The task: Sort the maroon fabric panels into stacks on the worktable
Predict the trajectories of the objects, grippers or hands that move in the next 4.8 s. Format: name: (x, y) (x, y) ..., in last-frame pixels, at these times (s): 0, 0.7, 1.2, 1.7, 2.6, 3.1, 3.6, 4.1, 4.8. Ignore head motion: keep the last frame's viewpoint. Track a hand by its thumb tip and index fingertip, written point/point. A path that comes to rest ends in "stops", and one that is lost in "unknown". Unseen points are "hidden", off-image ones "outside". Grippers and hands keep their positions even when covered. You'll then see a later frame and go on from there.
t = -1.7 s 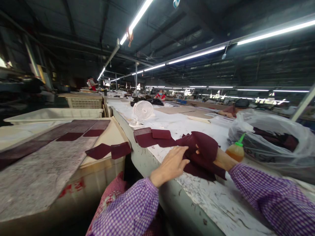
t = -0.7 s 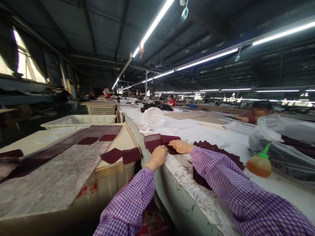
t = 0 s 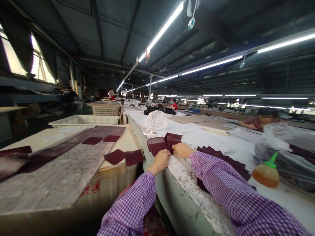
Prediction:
stack of maroon panels with grey edge strip: (173, 142) (177, 139) (179, 140) (178, 162) (176, 164) (175, 160) stops
maroon fabric panel: hidden hidden hidden hidden (180, 161) (211, 128) (182, 177) (215, 224) outside
left hand: (169, 155)/(172, 156) (169, 155)/(173, 155) (156, 150)/(159, 145) (166, 160)/(168, 156) (167, 155)/(168, 157) (180, 161)/(180, 160) (183, 173)/(187, 173) (201, 202)/(200, 193) (211, 199)/(215, 192)
right hand: (173, 150)/(174, 148) (181, 131)/(182, 130) (183, 140)/(178, 136) (175, 147)/(175, 144) (182, 160)/(185, 165) (212, 127)/(214, 129) (194, 182)/(193, 177) (216, 200)/(206, 184) (241, 215)/(230, 202)

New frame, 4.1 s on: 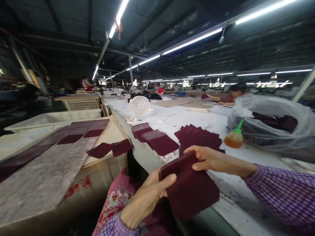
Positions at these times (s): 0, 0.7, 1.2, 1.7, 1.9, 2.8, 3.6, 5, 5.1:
maroon fabric panel: (190, 186) (207, 190) (208, 191) (207, 191) (208, 189) (203, 192) (202, 191) hidden hidden
left hand: (177, 173)/(178, 165) (189, 167)/(193, 162) (189, 166)/(196, 165) (190, 167)/(197, 168) (190, 167)/(196, 169) (178, 174)/(181, 172) (174, 170)/(178, 163) (158, 144)/(161, 143) (159, 144)/(161, 143)
right hand: (191, 168)/(183, 157) (211, 174)/(203, 166) (204, 159)/(200, 162) (205, 165)/(200, 165) (211, 159)/(200, 158) (206, 170)/(184, 170) (188, 168)/(192, 169) unknown

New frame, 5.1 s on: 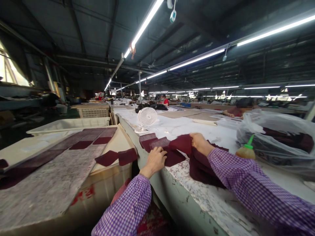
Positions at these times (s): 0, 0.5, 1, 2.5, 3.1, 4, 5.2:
maroon fabric panel: hidden (184, 160) (195, 184) (218, 206) (218, 207) (214, 205) (211, 159)
left hand: (166, 156)/(168, 155) (176, 152)/(185, 151) (184, 171)/(195, 176) (202, 179)/(208, 178) (202, 179)/(207, 182) (188, 181)/(189, 186) (171, 160)/(171, 163)

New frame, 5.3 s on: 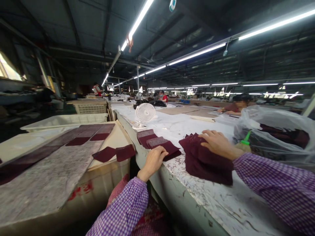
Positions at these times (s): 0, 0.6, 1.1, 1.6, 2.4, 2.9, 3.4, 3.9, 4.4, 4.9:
maroon fabric panel: hidden (168, 145) (188, 119) (166, 161) (207, 202) (207, 201) (208, 201) (208, 201) (205, 199) (204, 200)
left hand: (167, 153)/(167, 156) (166, 150)/(167, 154) (169, 150)/(168, 148) (168, 157)/(169, 151) (196, 173)/(197, 169) (196, 173)/(201, 175) (194, 173)/(199, 175) (196, 174)/(198, 179) (185, 175)/(186, 177) (179, 178)/(182, 178)
right hand: (197, 144)/(195, 141) (169, 145)/(173, 147) (195, 114)/(194, 117) (171, 169)/(172, 168) (210, 178)/(201, 170) (213, 172)/(209, 174) (209, 172)/(209, 175) (217, 171)/(207, 170) (214, 180)/(197, 178) (205, 176)/(182, 174)

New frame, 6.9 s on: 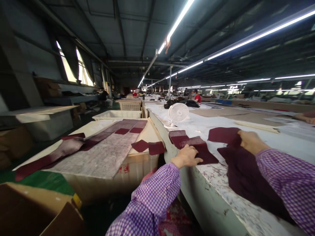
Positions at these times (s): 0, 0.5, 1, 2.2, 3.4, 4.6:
maroon fabric panel: hidden (212, 173) (251, 230) outside outside (275, 230)
left hand: (203, 161)/(199, 155) (209, 156)/(216, 160) (230, 197)/(231, 188) (240, 193)/(250, 197) (229, 193)/(230, 197) (205, 170)/(206, 163)

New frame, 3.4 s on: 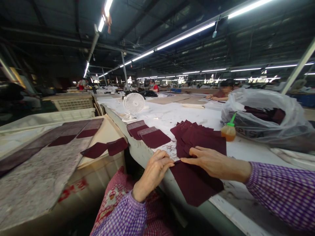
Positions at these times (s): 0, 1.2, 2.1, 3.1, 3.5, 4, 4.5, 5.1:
maroon fabric panel: (196, 182) (200, 174) (194, 139) (202, 137) (207, 136) stops
maroon fabric panel: hidden hidden hidden (178, 106) (163, 151) (181, 169) (183, 186) (196, 182)
left hand: (175, 163)/(177, 165) (159, 151)/(160, 145) (154, 142)/(155, 144) (155, 139)/(155, 140) (163, 140)/(166, 137) (171, 161)/(170, 154) (171, 165)/(167, 156) (174, 153)/(170, 146)
right hand: (200, 160)/(181, 161) (187, 163)/(185, 164) (184, 128)/(181, 123) (181, 99)/(180, 101) (168, 156)/(167, 158) (190, 157)/(184, 146) (197, 141)/(183, 146) (197, 158)/(185, 148)

